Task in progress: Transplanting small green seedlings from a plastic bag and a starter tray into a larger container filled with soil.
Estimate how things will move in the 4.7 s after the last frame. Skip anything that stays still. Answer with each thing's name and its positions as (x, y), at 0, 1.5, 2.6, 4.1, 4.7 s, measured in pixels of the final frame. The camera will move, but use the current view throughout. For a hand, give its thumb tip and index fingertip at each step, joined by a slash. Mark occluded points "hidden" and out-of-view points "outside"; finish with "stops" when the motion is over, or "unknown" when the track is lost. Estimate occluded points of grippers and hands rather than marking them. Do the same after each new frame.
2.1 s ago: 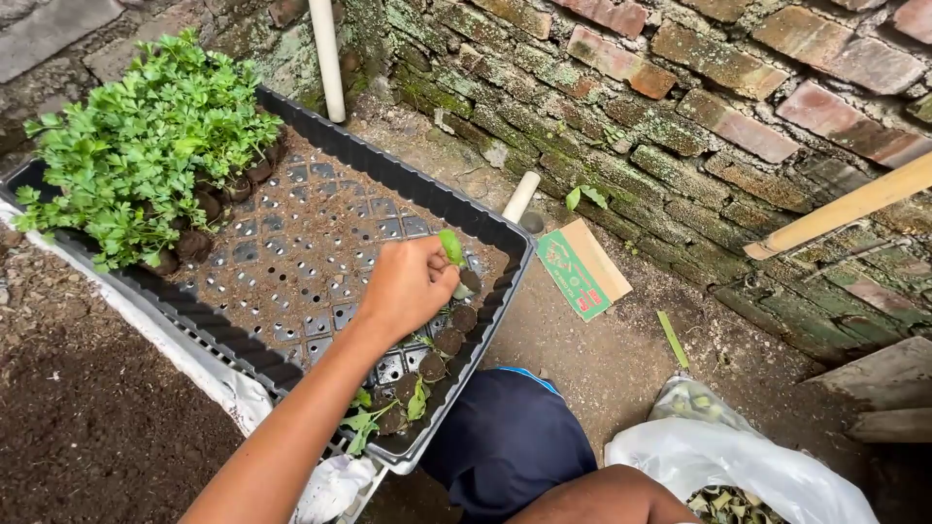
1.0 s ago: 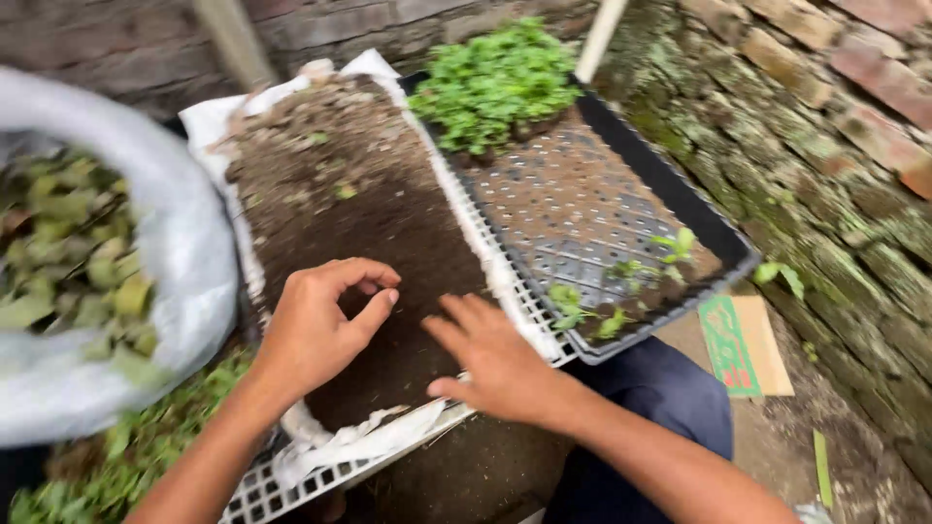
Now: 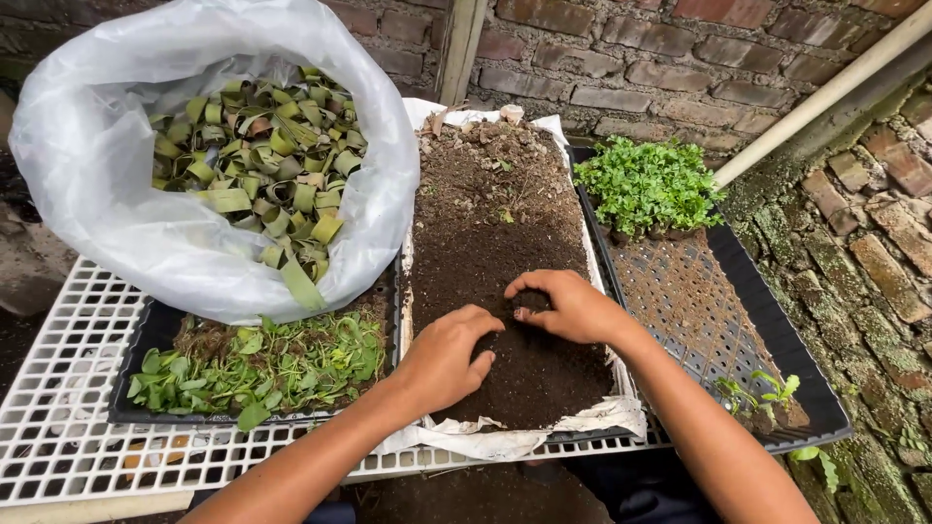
left hand: (486, 354)/(500, 329) (503, 406)/(520, 361) (493, 406)/(509, 371) (491, 400)/(499, 372) (484, 335)/(498, 308)
right hand: (516, 313)/(510, 298) (573, 334)/(573, 321) (544, 289)/(540, 288) (542, 297)/(536, 281) (520, 327)/(526, 334)

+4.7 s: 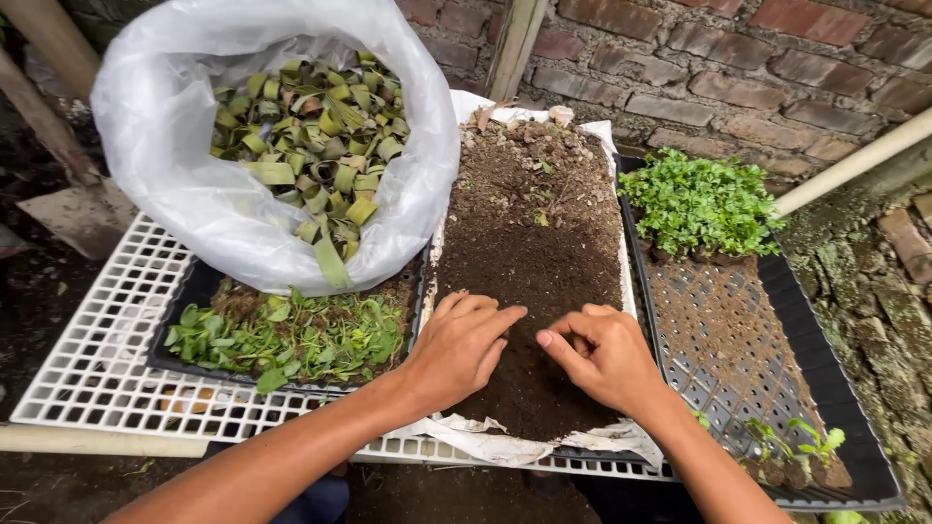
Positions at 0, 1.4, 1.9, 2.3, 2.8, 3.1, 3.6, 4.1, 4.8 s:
long pale green leaf strip: (331, 262) (331, 262) (331, 262) (322, 226) (314, 205) (309, 192) (301, 170) stops
left hand: (503, 338)/(521, 312) (312, 216)/(306, 200) (294, 142)/(256, 119) (309, 206)/(317, 195) (346, 221)/(338, 214) (286, 177)/(296, 171) (331, 250)/(339, 225) (322, 214)/(328, 198) (300, 175)/(310, 171)
right hand: (541, 335)/(546, 342) (560, 395)/(545, 366) (561, 397)/(547, 368) (560, 398)/(546, 369) (559, 394)/(546, 368) stops

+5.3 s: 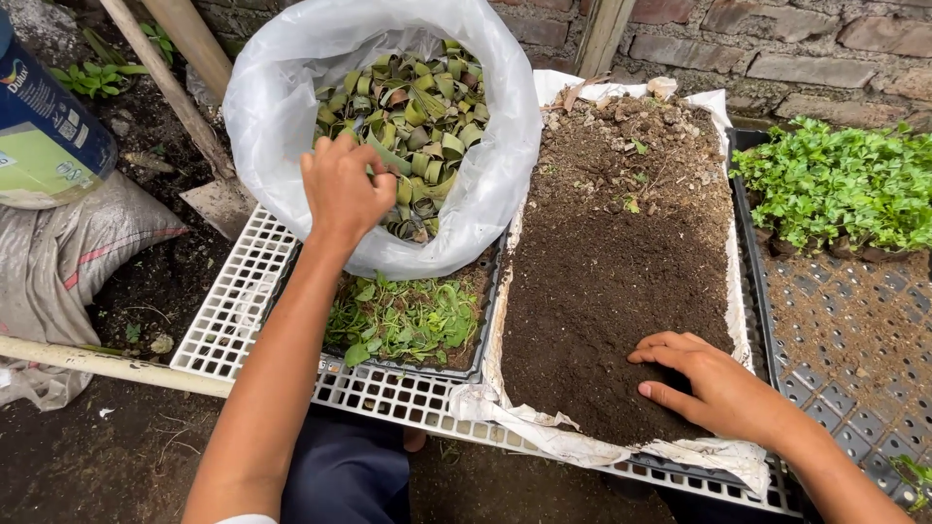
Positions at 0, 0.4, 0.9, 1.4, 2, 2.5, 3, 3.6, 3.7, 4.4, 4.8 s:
small green seedling with thin roots: hidden hidden hidden hidden hidden hidden hidden hidden hidden (336, 303) (339, 251)
small rolled leaf ring: hidden hidden (583, 350) (555, 333) (604, 403) (591, 407) (615, 331) (570, 350) stops
brown dried leaf scrap: hidden hidden (575, 386) (553, 402) hidden hidden hidden hidden hidden hidden hidden
left hand: (375, 173)/(377, 177) (395, 185)/(402, 182) (560, 351)/(556, 358) (520, 332)/(519, 339) (575, 394)/(557, 409) (570, 386)/(564, 396) (508, 288)/(520, 272) (349, 259)/(357, 244) (348, 276)/(331, 305) (332, 312)/(329, 315) (352, 264)/(349, 266)
right hand: (641, 387)/(628, 362) (642, 386)/(626, 359) (586, 401)/(591, 323) (562, 404)/(562, 395) (546, 255)/(547, 158) (594, 449)/(572, 406) (604, 352)/(607, 312) (586, 366)/(581, 322) (616, 350)/(611, 323) (637, 359)/(628, 333) (623, 356)/(618, 340)

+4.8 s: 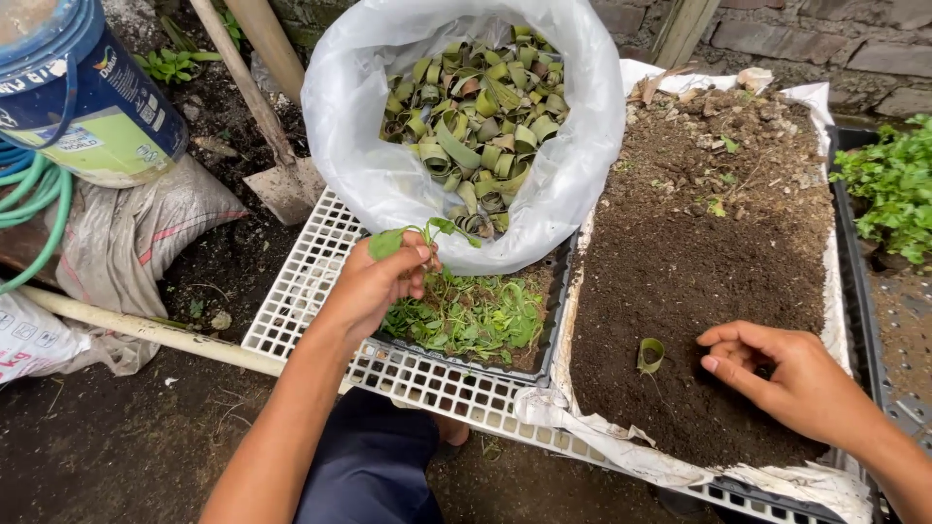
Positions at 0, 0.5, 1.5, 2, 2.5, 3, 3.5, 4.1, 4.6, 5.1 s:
small green seedling with thin roots: (419, 240) (661, 325) (625, 282) (632, 283) (644, 309) (654, 315) (642, 315) stops
handful of dark soil: hidden hidden hidden hidden hidden hidden hidden hidden (703, 377) (715, 314)
left hand: (431, 255)/(429, 256) (672, 346)/(676, 350) (635, 283)/(628, 296) (642, 286)/(637, 301) (648, 315)/(643, 325) (653, 324)/(646, 332) (639, 320)/(633, 328) (636, 320)/(636, 330) (636, 323)/(636, 329) (640, 321)/(643, 326)
right hand: (709, 367)/(701, 349) (670, 360)/(667, 381) (767, 334)/(758, 319) (646, 369)/(646, 332) (644, 361)/(642, 335) (645, 367)/(646, 346) (647, 355)/(648, 332) (706, 367)/(703, 351) (689, 389)/(684, 367) (718, 283)/(715, 275)

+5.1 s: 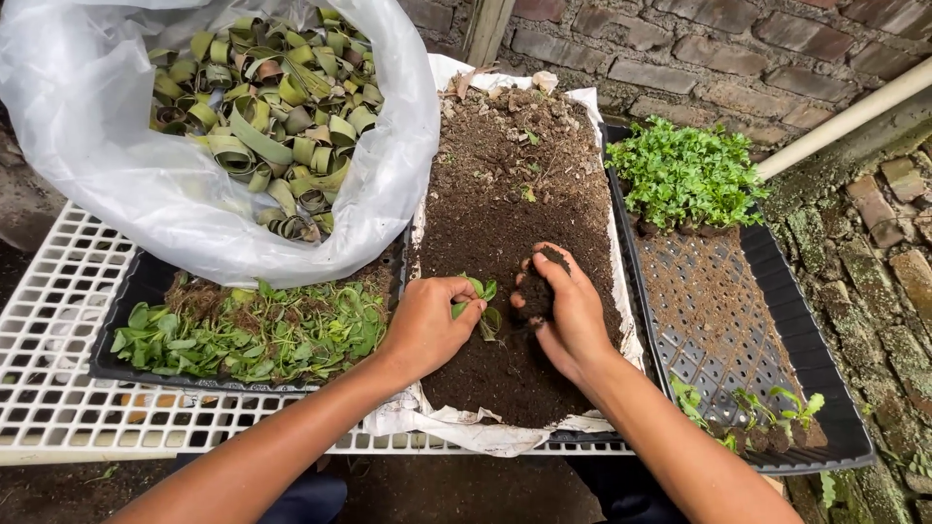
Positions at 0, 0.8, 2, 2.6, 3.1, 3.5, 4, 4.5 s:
small green seedling with thin roots: (478, 295) (475, 295) (475, 296) (477, 303) (464, 288) (461, 284) (469, 287) (489, 304)
small rolled leaf ring: (491, 322) (491, 322) (491, 322) (491, 322) (491, 322) (491, 322) (491, 322) (488, 347)
left hand: (477, 307)/(481, 311) (471, 307)/(475, 311) (476, 304)/(473, 315) (472, 311)/(476, 319) (465, 300)/(468, 307) (458, 294)/(466, 297) (462, 299)/(470, 306) (482, 317)/(486, 325)
right hand: (536, 262)/(534, 255) (546, 239)/(534, 264) (474, 386)/(480, 319) (476, 375)/(480, 328) (519, 350)/(526, 306) (508, 367)/(497, 352) (503, 327)/(493, 301) (492, 338)/(480, 324)

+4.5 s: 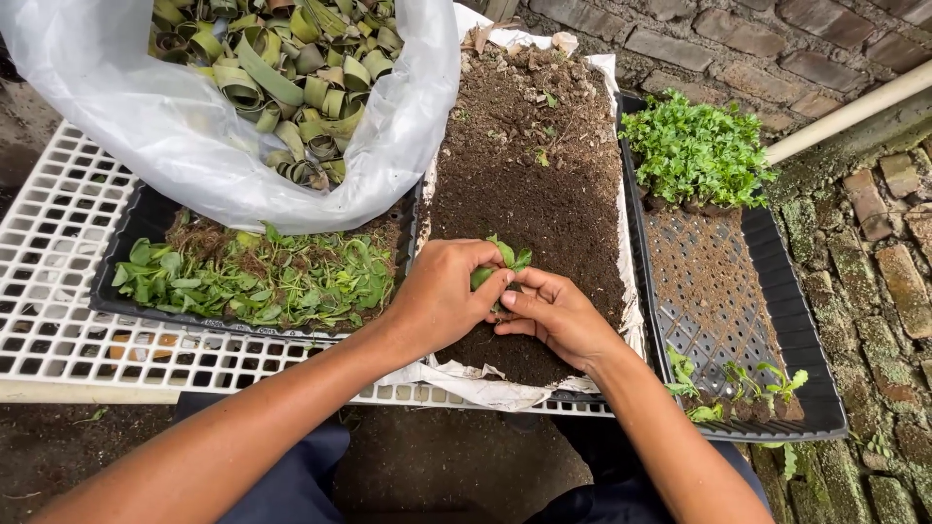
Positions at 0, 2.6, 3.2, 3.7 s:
small green seedling with thin roots: (502, 262) (793, 365) stops
small rolled leaf ring: (501, 304) (806, 397) (806, 397) hidden
left hand: (502, 271)/(505, 280) (818, 342)/(795, 328) (530, 293)/(564, 240) (636, 305)/(665, 247)

